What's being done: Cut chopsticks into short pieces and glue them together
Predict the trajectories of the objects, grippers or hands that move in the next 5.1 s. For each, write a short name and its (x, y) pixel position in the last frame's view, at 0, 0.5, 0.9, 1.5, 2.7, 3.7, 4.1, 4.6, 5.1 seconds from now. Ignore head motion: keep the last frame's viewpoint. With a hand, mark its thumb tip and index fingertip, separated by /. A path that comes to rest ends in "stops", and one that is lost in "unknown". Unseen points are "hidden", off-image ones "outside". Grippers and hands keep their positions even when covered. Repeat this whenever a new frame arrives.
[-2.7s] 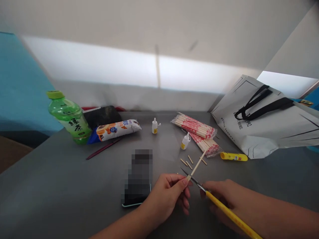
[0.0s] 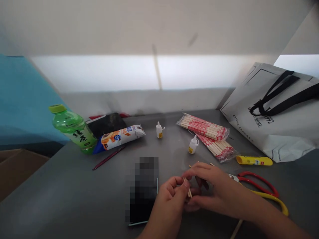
left hand: (194, 180)/(191, 185) (183, 177)/(182, 179) (187, 181)/(187, 182) (189, 182)/(189, 184) (188, 182)/(190, 186) stops
right hand: (193, 200)/(183, 184) (200, 202)/(193, 184) (196, 204)/(189, 187) (196, 203)/(190, 189) (197, 202)/(190, 190) (198, 204)/(191, 191) (198, 205)/(190, 189) (198, 204)/(192, 189) (195, 205)/(190, 193)

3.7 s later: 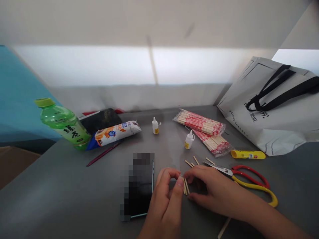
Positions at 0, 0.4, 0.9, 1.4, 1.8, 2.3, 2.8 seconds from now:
long wooden chopstick: (224, 228) (224, 228) (224, 228) (224, 228) (224, 228) (224, 228) outside
left hand: (181, 178)/(184, 182) (181, 177)/(184, 182) (181, 176)/(184, 183) (182, 177)/(184, 182) (182, 177)/(184, 183) (178, 174)/(180, 186) outside
right hand: (193, 197)/(186, 186) (193, 198)/(185, 184) (192, 198)/(187, 183) (189, 199)/(185, 187) (192, 200)/(187, 188) (234, 213)/(221, 205) (220, 234)/outside

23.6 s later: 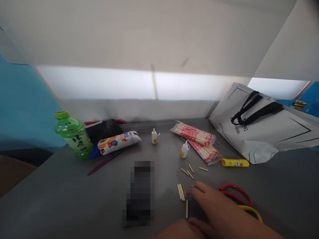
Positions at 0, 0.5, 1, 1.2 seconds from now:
short chopstick piece: (187, 209) (184, 194) stops
left hand: outside/(223, 233) (216, 236)/(219, 229) outside outside
right hand: (197, 220)/(188, 202) (191, 202)/(182, 195) (186, 202)/(178, 187) (186, 203)/(178, 190)

